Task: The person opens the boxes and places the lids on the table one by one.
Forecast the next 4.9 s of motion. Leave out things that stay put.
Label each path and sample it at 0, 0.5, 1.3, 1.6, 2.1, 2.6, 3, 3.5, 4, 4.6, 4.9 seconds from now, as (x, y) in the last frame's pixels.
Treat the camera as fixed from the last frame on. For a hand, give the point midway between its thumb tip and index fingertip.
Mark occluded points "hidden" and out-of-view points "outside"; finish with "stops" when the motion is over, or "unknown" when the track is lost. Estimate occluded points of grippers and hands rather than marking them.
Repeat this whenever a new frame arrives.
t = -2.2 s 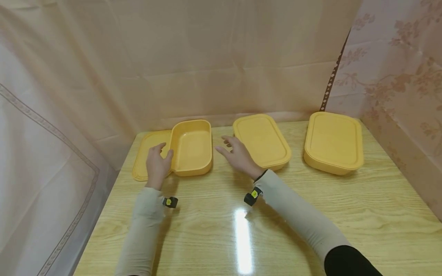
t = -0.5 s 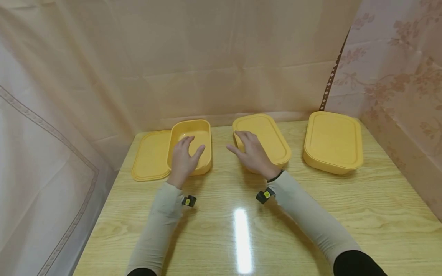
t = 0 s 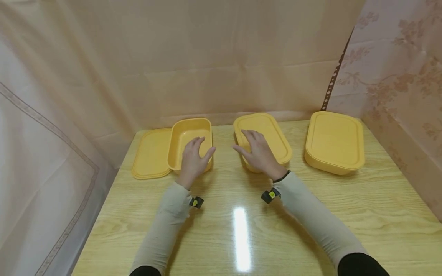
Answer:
left hand: (210, 143) (220, 146) (233, 149) (237, 150) (242, 151) (244, 153) (246, 153) (247, 155) stops
right hand: (238, 139) (246, 141) (257, 145) (261, 145) (270, 144) (279, 144) (282, 145) (284, 146) (283, 149) stops

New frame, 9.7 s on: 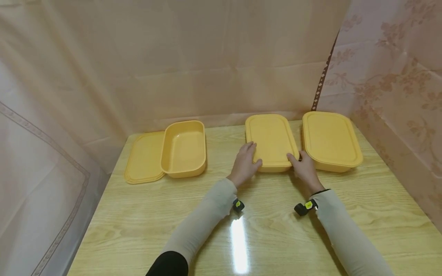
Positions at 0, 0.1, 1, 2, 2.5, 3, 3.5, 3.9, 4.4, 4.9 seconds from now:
left hand: (259, 151) (261, 152) (279, 164) (278, 165) (279, 165) (278, 165) (276, 167) (280, 167) stops

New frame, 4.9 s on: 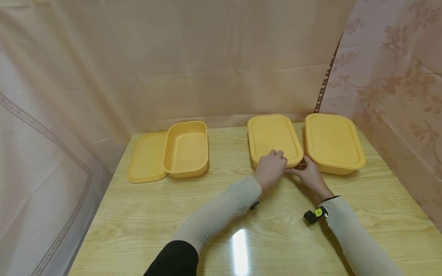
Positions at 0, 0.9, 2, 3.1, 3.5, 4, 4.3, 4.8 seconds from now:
yellow plastic lid: (275, 140) (275, 135) (267, 129) (263, 127) (259, 127) (257, 128) (254, 128) (252, 130)
left hand: (285, 166) (281, 161) (273, 152) (266, 150) (263, 151) (260, 151) (257, 150) (254, 149)

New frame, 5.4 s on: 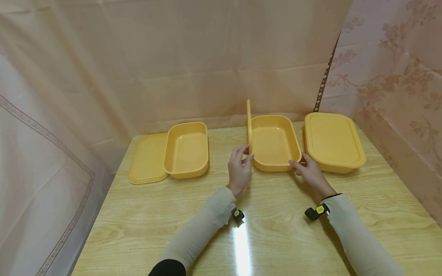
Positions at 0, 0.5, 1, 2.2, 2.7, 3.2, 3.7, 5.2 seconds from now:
yellow plastic lid: (250, 133) (250, 135) (249, 136) (243, 139) (242, 140) (239, 141) (237, 142) (231, 145)
left hand: (252, 151) (253, 151) (252, 155) (247, 162) (246, 163) (242, 165) (240, 165) (231, 169)

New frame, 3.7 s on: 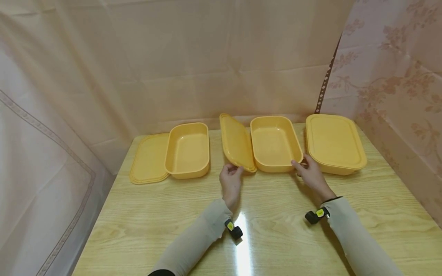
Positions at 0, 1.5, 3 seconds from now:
yellow plastic lid: (238, 143) (233, 146) (228, 151)
left hand: (241, 166) (232, 169) (239, 176)

